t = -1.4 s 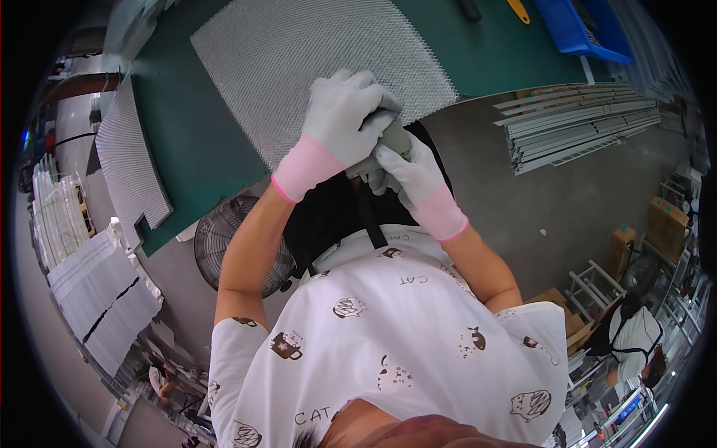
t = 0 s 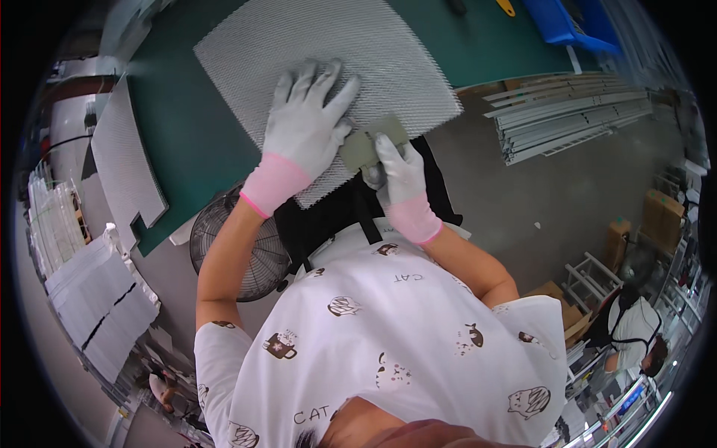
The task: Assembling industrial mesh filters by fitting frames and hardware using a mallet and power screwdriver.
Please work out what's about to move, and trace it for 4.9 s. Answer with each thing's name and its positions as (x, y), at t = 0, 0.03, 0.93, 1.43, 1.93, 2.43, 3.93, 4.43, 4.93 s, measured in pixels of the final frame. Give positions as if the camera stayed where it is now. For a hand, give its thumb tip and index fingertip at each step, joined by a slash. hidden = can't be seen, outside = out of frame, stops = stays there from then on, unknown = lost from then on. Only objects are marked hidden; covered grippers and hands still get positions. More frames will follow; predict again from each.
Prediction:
notched metal mesh sheet: (323, 74) (326, 68) (273, 25) (264, 18) (261, 27) stops
gray-green plastic latch: (373, 143) (376, 141) (313, 85) (288, 70) (281, 80) stops
aluminum frame strip: hidden hidden hidden hidden (568, 137) (365, 162) (442, 232) stops
left hand: (344, 123)/(352, 83) (342, 121)/(351, 80) (292, 112)/(277, 78) (257, 97)/(259, 76) (320, 159)/(326, 138) (160, 243)/(168, 212) (220, 128)/(226, 119) (211, 120)/(229, 125) (213, 117)/(226, 114)
right hand: (380, 138)/(368, 142) (380, 136)/(368, 141) (591, 65)/(598, 63) (533, 153)/(525, 136) (550, 145)/(546, 132) (525, 125)/(494, 110) (387, 35)/(394, 16) (402, 34)/(405, 22) (398, 39)/(402, 26)

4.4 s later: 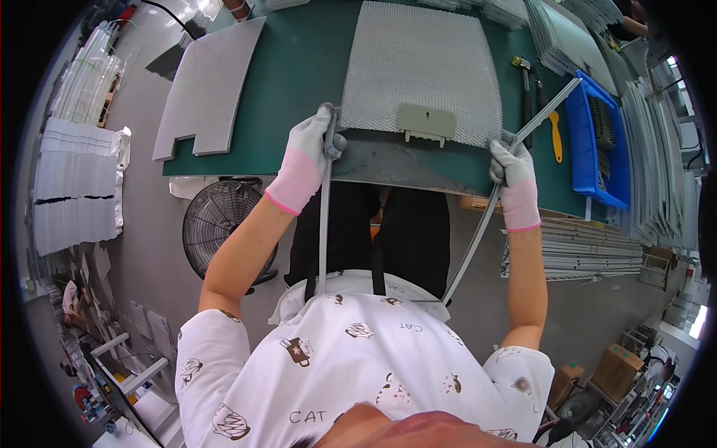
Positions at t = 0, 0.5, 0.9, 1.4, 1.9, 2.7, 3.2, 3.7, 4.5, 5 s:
notched metal mesh sheet: (422, 69) (422, 69) (422, 69) (422, 69) (422, 69) (411, 80) (413, 78) outside outside outside
gray-green plastic latch: (426, 122) (426, 122) (426, 122) (426, 122) (426, 122) (418, 136) (419, 139) (527, 59) (485, 57) (492, 68)
aluminum frame strip: (446, 299) (446, 298) (447, 298) (456, 299) (458, 309) (455, 311) (454, 308) (524, 263) (509, 158) (511, 165)
left hand: (326, 106)/(334, 121) (327, 105)/(334, 110) (336, 116)/(339, 117) (335, 121)/(336, 123) (337, 125)/(335, 127) (339, 111)/(350, 118) (345, 119)/(351, 121) (212, 58)/(227, 27) (333, 29)/(330, 18) outside
right hand: (491, 140)/(495, 132) (490, 143)/(494, 134) (488, 143)/(492, 136) (492, 124)/(483, 128) (483, 127)/(479, 127) (478, 139)/(472, 132) (477, 129)/(469, 123) (613, 77)/(584, 33) (542, 73)/(544, 59) (600, 21)/(601, 19)

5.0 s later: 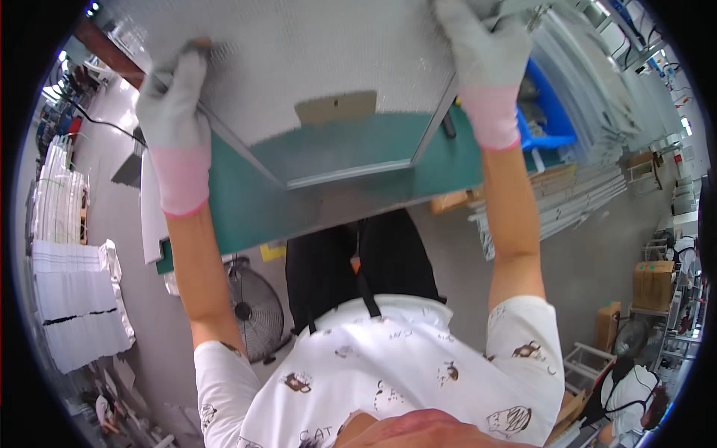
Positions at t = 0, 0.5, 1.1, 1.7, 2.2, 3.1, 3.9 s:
notched metal mesh sheet: (314, 45) (332, 119) (308, 42) (329, 91) (334, 127) (331, 109) (340, 118)
gray-green plastic latch: (336, 108) (337, 146) (336, 140) (336, 151) (344, 167) (345, 168) (349, 174)
aluminum frame strip: (412, 164) (393, 164) (414, 163) (398, 154) (403, 158) (403, 152) (452, 133)
left hand: (185, 57)/(189, 49) (195, 123)/(200, 101) (177, 72)/(177, 54) (200, 115)/(200, 84) (225, 150)/(234, 136) (209, 152)/(200, 128) (300, 194)/(295, 177)
right hand: outside (521, 55)/(476, 30) (429, 15)/(456, 26) (460, 47)/(463, 37) (444, 97)/(447, 85) (423, 100)/(435, 86) (400, 168)/(401, 158)

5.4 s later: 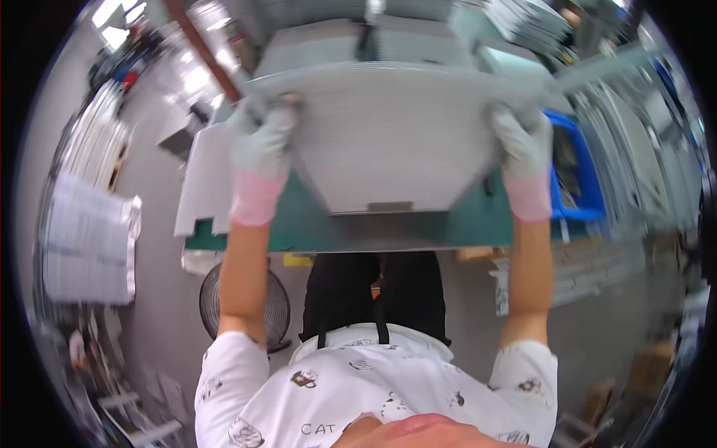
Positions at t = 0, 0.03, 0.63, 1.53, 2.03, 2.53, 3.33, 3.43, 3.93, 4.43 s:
notched metal mesh sheet: (390, 134) (384, 134) (406, 131) (385, 146) (362, 149) (377, 138) (386, 133) (383, 133) (388, 135) (318, 128)
gray-green plastic latch: (390, 206) (389, 206) (405, 209) (380, 214) (364, 212) (374, 207) (384, 204) (383, 204) (385, 202) (271, 125)
aluminum frame strip: (450, 209) (451, 208) (467, 217) (439, 216) (418, 214) (429, 214) (441, 216) (440, 215) (440, 214) (296, 151)
left hand: (290, 98)/(290, 98) (285, 100)/(284, 99) (307, 80)/(302, 59) (283, 77)/(264, 56) (297, 91)/(253, 68) (284, 82)/(263, 60) (269, 75)/(273, 50) (262, 75)/(261, 46) (282, 78)/(288, 54) (419, 142)/(431, 111)
right hand: (500, 108)/(495, 96) (490, 105)/(486, 95) (509, 58)/(489, 32) (401, 88)/(387, 61) (378, 93)/(378, 62) (376, 76)/(369, 57) (366, 47)/(322, 23) (369, 53)/(328, 38) (359, 77)/(330, 52) (458, 152)/(451, 141)

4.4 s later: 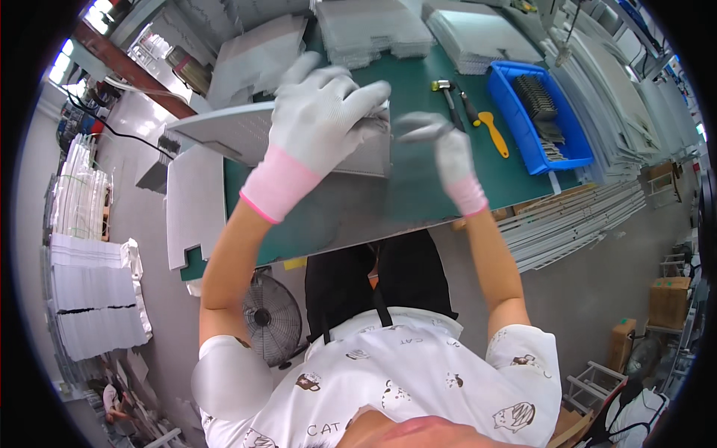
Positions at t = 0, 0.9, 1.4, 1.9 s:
notched metal mesh sheet: (269, 137) (273, 129) (271, 127) (253, 139)
gray-green plastic latch: (222, 147) (220, 130) (214, 133) hidden
aluminum frame strip: (252, 166) (243, 152) (235, 155) (223, 135)
black-handled mallet: (451, 106) (467, 90) outside (475, 130)
left hand: (379, 126)/(383, 91) (367, 103)/(351, 88) (375, 102)/(357, 86) (363, 156)/(344, 146)
right hand: (427, 126)/(419, 115) (508, 126)/(509, 120) (527, 86)/(531, 87) (482, 149)/(481, 159)

